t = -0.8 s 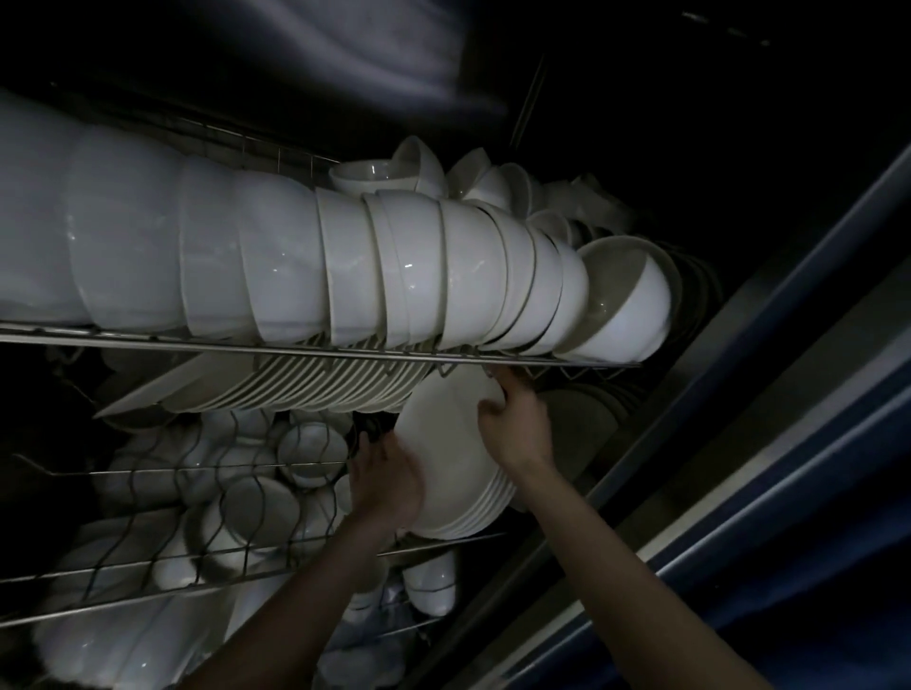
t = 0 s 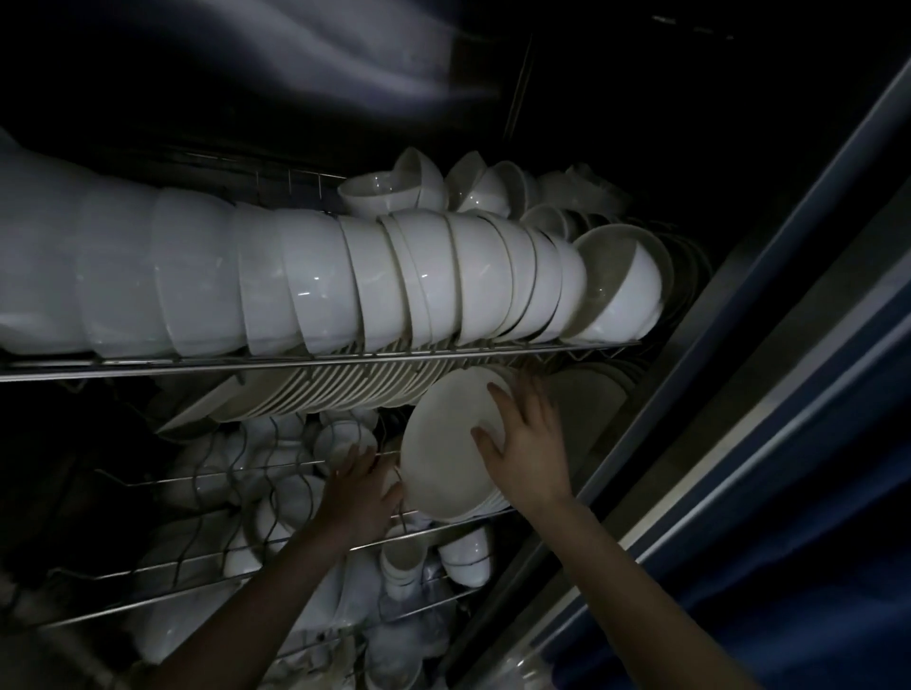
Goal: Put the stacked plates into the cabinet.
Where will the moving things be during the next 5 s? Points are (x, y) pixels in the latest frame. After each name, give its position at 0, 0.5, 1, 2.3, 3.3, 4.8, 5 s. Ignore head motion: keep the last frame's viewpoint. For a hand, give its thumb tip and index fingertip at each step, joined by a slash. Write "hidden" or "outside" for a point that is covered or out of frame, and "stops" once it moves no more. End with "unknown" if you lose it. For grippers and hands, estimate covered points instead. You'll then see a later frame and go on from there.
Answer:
stack of white plates: (458, 444) (491, 419) stops
left hand: (402, 480)/(393, 448) (384, 530)/(393, 505) outside unknown
right hand: (478, 432)/(494, 389) (506, 551)/(498, 511) outside unknown

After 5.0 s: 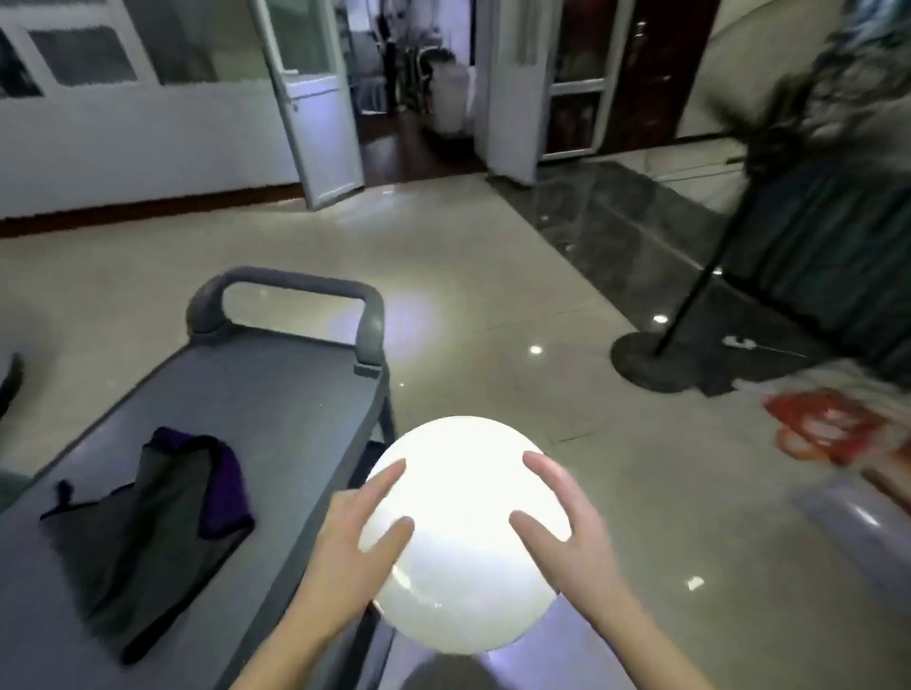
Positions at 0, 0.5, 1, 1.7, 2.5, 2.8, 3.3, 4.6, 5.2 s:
stack of white plates: (464, 534) outside hidden hidden hidden hidden hidden hidden hidden
left hand: (406, 518)/(403, 462) outside outside unknown
right hand: (513, 516)/(520, 458) outside unknown

